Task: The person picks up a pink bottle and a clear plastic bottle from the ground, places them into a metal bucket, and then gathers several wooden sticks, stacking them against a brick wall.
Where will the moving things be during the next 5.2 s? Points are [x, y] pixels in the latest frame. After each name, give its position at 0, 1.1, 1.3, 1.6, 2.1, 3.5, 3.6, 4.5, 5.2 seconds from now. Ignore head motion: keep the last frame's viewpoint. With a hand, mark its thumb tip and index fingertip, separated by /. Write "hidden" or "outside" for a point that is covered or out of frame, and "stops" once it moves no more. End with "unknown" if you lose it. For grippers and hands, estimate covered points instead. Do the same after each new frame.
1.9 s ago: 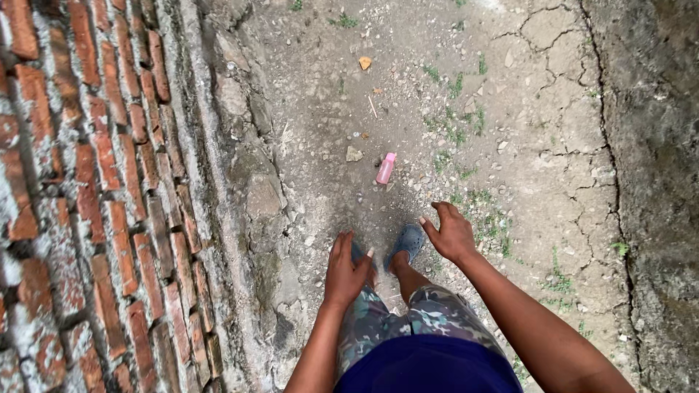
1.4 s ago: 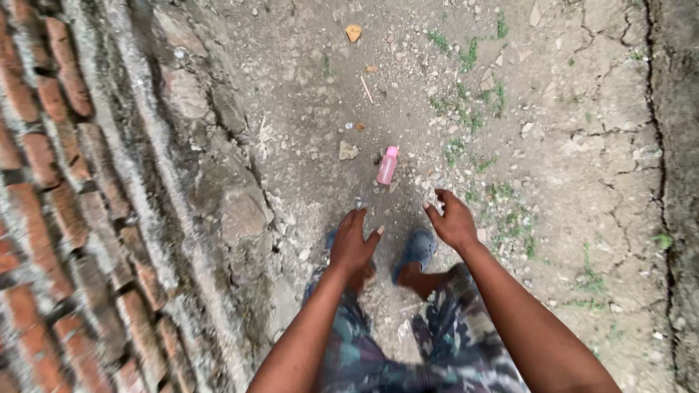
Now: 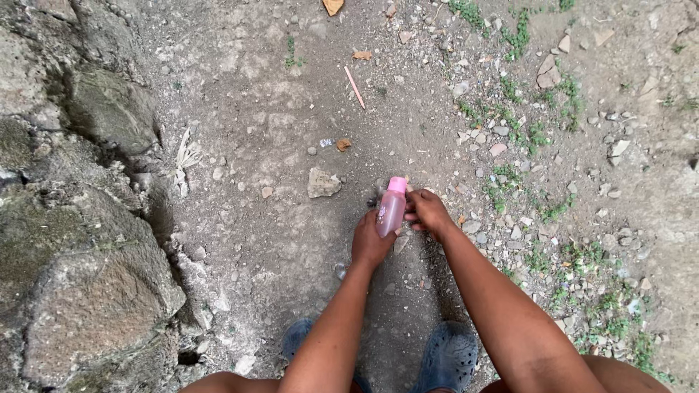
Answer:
pink bottle: [391, 207] [391, 200] [454, 239] hidden hidden hidden hidden hidden hidden
left hand: [396, 232]/[376, 209] [328, 196]/[353, 216] [315, 234]/[364, 262] unknown
right hand: [411, 191]/[407, 199] [413, 159]/[398, 185] [508, 153]/[458, 198] unknown

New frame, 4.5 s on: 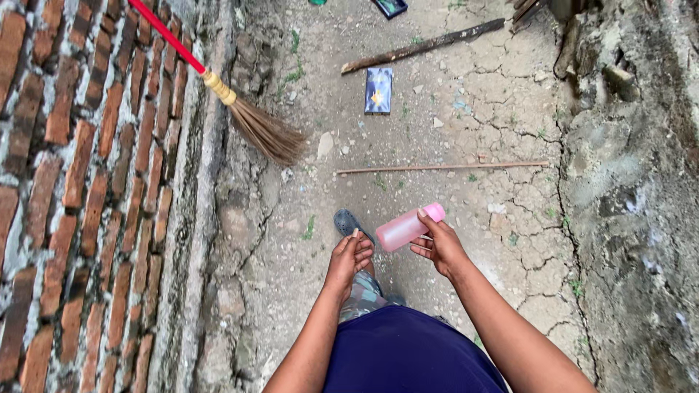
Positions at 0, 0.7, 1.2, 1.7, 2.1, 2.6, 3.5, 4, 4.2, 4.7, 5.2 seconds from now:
pink bottle: [407, 227] [350, 84] [335, 40] outside outside outside outside outside outside outside outside
left hand: [355, 234]/[365, 237] [306, 100]/[313, 108] [293, 51]/[301, 63] outside outside outside outside outside outside outside outside
right hand: [423, 214]/[419, 222] [359, 67]/[360, 79] [345, 23]/[345, 38] outside outside outside outside outside outside outside outside

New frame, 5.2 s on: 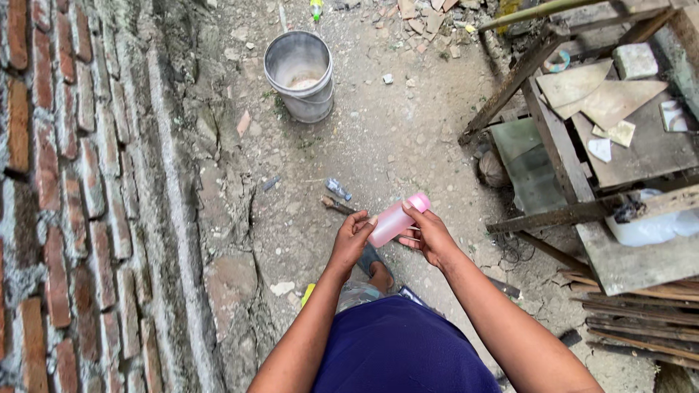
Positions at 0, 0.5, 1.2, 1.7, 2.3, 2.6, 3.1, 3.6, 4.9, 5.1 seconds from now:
pink bottle: [395, 221] [377, 160] [338, 80] [334, 24] [310, 3] outside [270, 5] [296, 31] [301, 6] outside
gray metal bucket: [300, 74] [300, 74] [300, 74] [300, 74] [300, 74] [300, 74] [300, 74] [301, 90] [322, 72] [336, 57]
left hand: [373, 221]/[367, 214] [359, 168]/[354, 164] [334, 95]/[323, 97] [338, 34]/[323, 36] [308, 2]/[303, 10] outside [265, 1]/[267, 12] [292, 28]/[293, 37] [294, 2]/[297, 12] outside
right hand: [408, 206]/[403, 211] [388, 143]/[384, 150] [344, 59]/[343, 73] [336, 1]/[335, 20] outside/[320, 4] outside/[296, 4] [306, 22]/[305, 31] [324, 61]/[332, 70] [341, 49]/[345, 52] [350, 35]/[353, 40]

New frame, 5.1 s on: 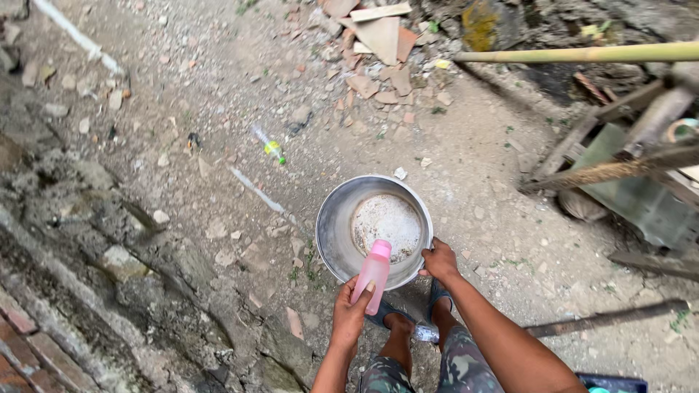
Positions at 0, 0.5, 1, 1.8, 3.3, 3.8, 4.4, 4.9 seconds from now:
pink bottle: [372, 276] [407, 263] [442, 203] [512, 101] [499, 99] [510, 100] [522, 110] [559, 93]
gray metal bucket: [374, 230] [409, 200] [460, 162] [502, 139] [530, 127] [539, 113] stops
left hand: [370, 286]/[364, 278] [405, 278]/[396, 259] [443, 215]/[431, 202] [513, 102]/[502, 99] [496, 99]/[495, 94] [504, 101]/[505, 98] [516, 108]/[520, 105] [505, 100]/[504, 97]
right hand: [424, 251]/[424, 246] [466, 254]/[465, 247] [515, 212]/[508, 212] [552, 172]/[554, 177] [529, 143]/[527, 144] [547, 132]/[543, 140] [551, 111]/[548, 109] [558, 105]/[572, 105]

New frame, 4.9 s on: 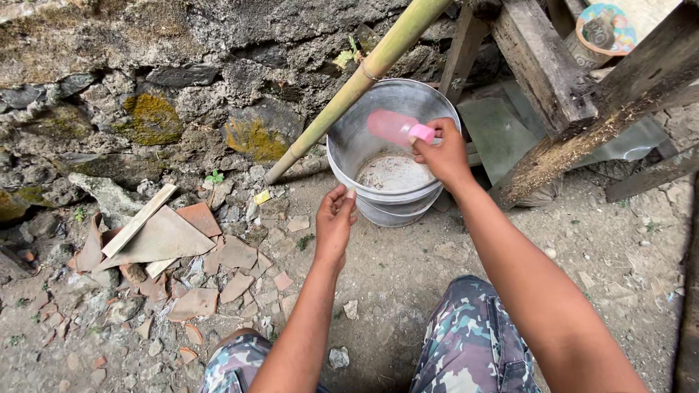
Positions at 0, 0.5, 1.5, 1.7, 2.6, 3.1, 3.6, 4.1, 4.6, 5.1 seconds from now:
pink bottle: [398, 129] [391, 182] [375, 175] stops
left hand: [351, 194]/[347, 189] [367, 201]/[366, 196] [347, 205]/[347, 202] [331, 209]/[330, 205] [209, 326]/[207, 324] outside outside outside outside outside
right hand: [414, 140]/[426, 126] [398, 178]/[398, 167] [379, 155]/[382, 148] [351, 165]/[354, 164] [248, 288]/[251, 285] [220, 349]/[226, 340] outside outside outside outside

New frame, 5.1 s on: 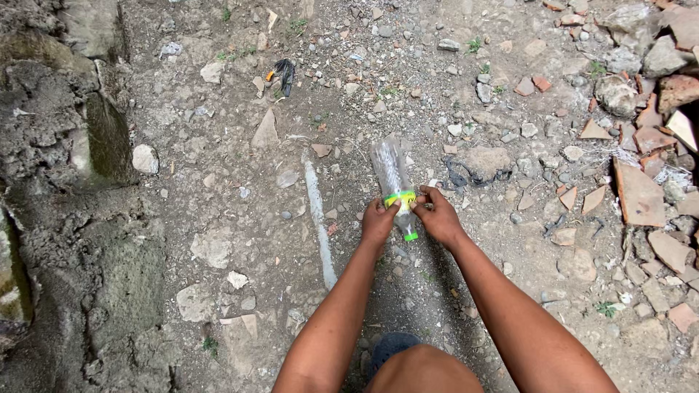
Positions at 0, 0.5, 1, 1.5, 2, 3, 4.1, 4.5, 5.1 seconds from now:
clear plastic bottle with green cap and yellow label: [394, 189] [404, 197] [500, 194] [676, 255] outside outside outside stops
left hand: [397, 205]/[378, 201] [394, 198]/[387, 199] [476, 191]/[477, 194] [654, 256]/[620, 231] outside outside outside outside outside
right hand: [414, 206]/[421, 190] [431, 210]/[427, 208] [534, 199]/[509, 202] outside/[666, 265] outside outside outside outside outside

